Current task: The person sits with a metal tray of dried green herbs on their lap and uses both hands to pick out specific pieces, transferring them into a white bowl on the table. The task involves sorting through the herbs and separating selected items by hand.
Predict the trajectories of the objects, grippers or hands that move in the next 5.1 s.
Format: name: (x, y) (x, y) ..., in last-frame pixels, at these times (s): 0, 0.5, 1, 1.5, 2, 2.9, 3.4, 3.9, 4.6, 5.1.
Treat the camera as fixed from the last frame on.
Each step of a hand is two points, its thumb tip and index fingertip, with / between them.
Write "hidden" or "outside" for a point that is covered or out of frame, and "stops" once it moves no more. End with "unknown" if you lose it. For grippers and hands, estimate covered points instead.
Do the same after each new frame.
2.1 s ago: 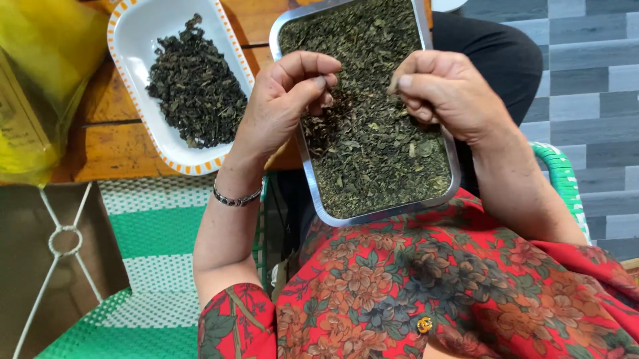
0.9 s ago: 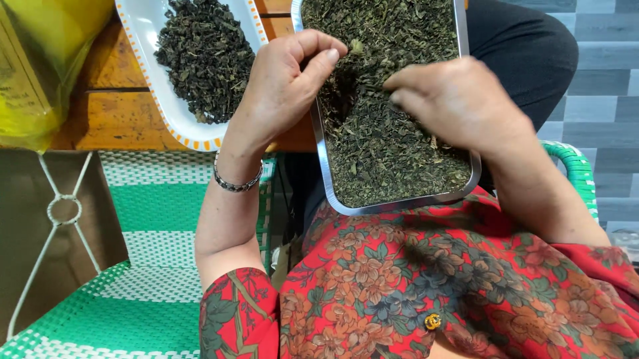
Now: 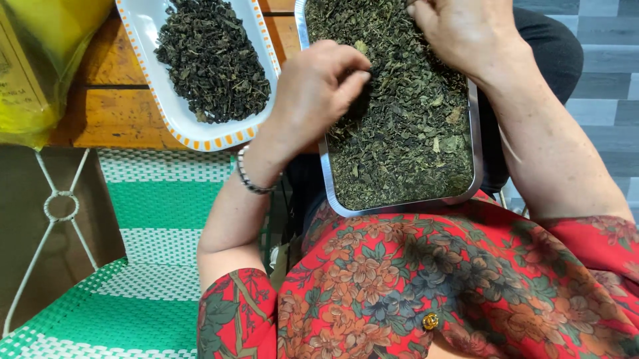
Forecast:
left hand: (367, 75)/(366, 70) (380, 79)/(373, 76) (371, 60)/(367, 59) (343, 37)/(336, 45) (334, 50)/(346, 39) (361, 73)/(379, 68) (378, 99)/(384, 83) (372, 95)/(374, 91) (365, 87)/(367, 83) (367, 88)/(368, 88)

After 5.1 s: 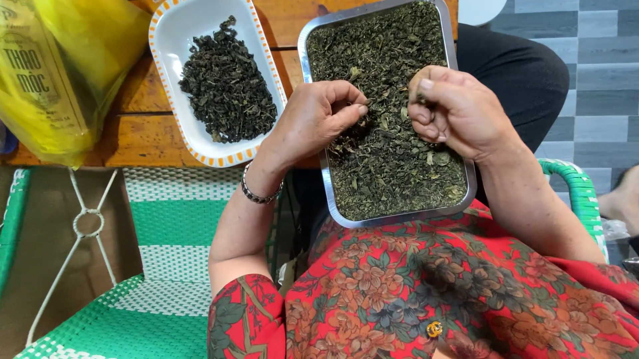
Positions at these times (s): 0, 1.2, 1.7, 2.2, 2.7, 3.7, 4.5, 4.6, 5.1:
left hand: (363, 110)/(364, 110) (351, 106)/(349, 103) (343, 111)/(342, 105) (346, 111)/(342, 106) (341, 104)/(336, 104) (354, 117)/(350, 100) (353, 100)/(349, 99) (361, 106)/(358, 96) (341, 129)/(356, 122)
right hand: (418, 83)/(415, 96) (349, 170)/(351, 164) (373, 127)/(369, 125) (372, 115)/(379, 108) (409, 99)/(411, 88) (416, 93)/(408, 87) (425, 90)/(415, 89) (425, 87)/(416, 89) (419, 93)/(414, 92)

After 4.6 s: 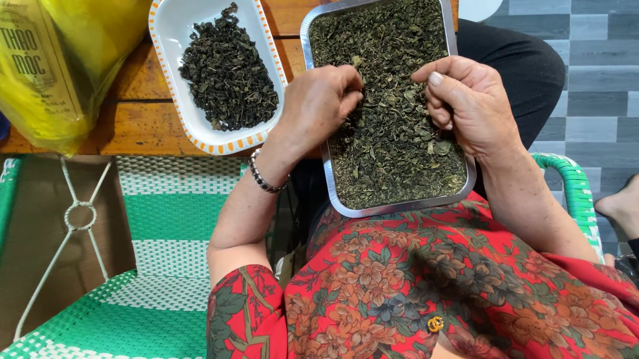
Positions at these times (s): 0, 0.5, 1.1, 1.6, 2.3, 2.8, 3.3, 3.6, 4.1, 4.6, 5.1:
small bunch of dried herb pieces: hidden hidden hidden hidden hidden hidden hidden hidden (333, 57) (339, 68) (344, 79)
left hand: (363, 96)/(360, 87) (342, 120)/(357, 113) (363, 99)/(355, 98) (364, 100)/(354, 100) (368, 101)/(359, 98) (365, 91)/(359, 89) (360, 58)/(350, 66) (356, 64)/(349, 61) (336, 52)/(349, 40) (356, 64)/(372, 54) (347, 72)/(362, 61)
right hand: (428, 76)/(419, 78) (421, 84)/(416, 83) (387, 81)/(399, 83) (410, 68)/(406, 78) (416, 91)/(412, 85) (390, 134)/(386, 124) (404, 107)/(400, 94) (389, 118)/(385, 114) (369, 114)/(374, 111) (397, 87)/(400, 94) (432, 77)/(424, 93)

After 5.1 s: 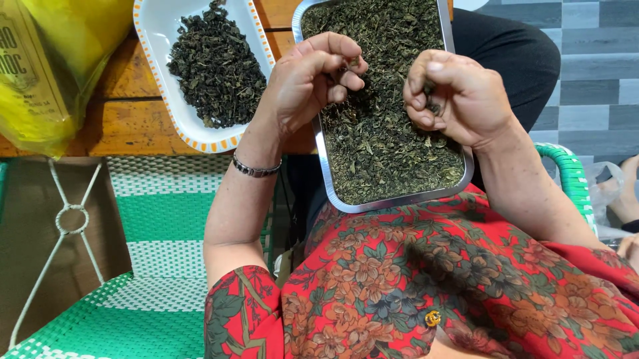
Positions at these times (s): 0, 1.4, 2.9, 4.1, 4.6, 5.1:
handful of dark dried herb leaves: (435, 100) hidden hidden (400, 91) (419, 98) (431, 103)
left hand: (340, 67)/(354, 55) (339, 63)/(346, 66) (348, 65)/(341, 75) (358, 70)/(348, 72) (352, 71)/(370, 58) (335, 61)/(345, 45)
right hand: (426, 70)/(418, 86) (406, 90)/(397, 79) (372, 96)/(372, 91) (402, 81)/(404, 87) (411, 72)/(411, 92) (425, 75)/(421, 84)

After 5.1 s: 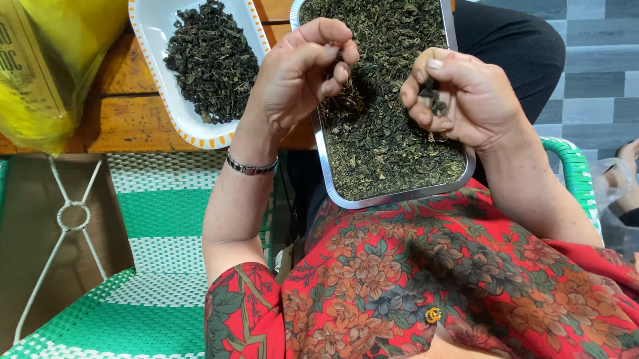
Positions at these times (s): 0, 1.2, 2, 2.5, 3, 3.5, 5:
handful of dark dried herb leaves: (433, 97) hidden hidden hidden (416, 69) (444, 90) hidden
small bunch of dried herb pieces: (330, 68) hidden hidden (330, 85) (335, 83) hidden hidden
left hand: (335, 53)/(345, 37) (377, 93)/(374, 90) (361, 63)/(353, 72) (348, 58)/(351, 62) (356, 52)/(356, 67) (358, 71)/(372, 62) (366, 101)/(362, 100)
right hand: (428, 67)/(424, 77) (404, 94)/(406, 81) (408, 68)/(416, 78) (395, 82)/(391, 77) (413, 71)/(409, 78) (451, 77)/(431, 79) (399, 86)/(405, 79)

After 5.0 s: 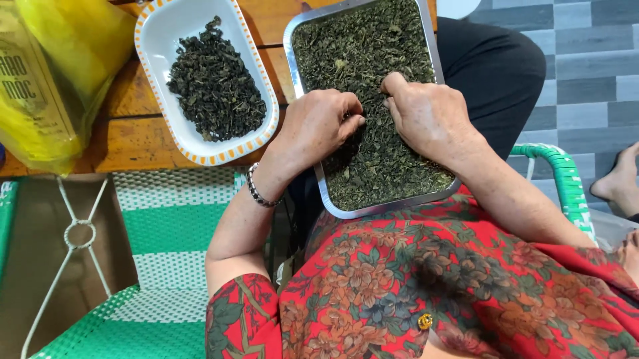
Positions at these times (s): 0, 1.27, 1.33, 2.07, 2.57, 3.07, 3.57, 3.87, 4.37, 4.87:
left hand: (360, 116)/(356, 115) (260, 53)/(267, 54) (231, 42)/(242, 44) (153, 35)/(165, 58) (302, 61)/(302, 62) (284, 57)/(278, 46) (270, 73)/(270, 47) (272, 76)/(271, 52) (309, 80)/(305, 54) (348, 102)/(340, 94)
right hand: (390, 101)/(396, 94) (363, 90)/(358, 78) (349, 87)/(340, 73) (249, 9)/(232, 19) (349, 110)/(325, 103) (379, 100)/(363, 100) (408, 73)/(387, 71) (389, 75)/(381, 72) (364, 92)/(366, 82) (388, 78)/(390, 72)

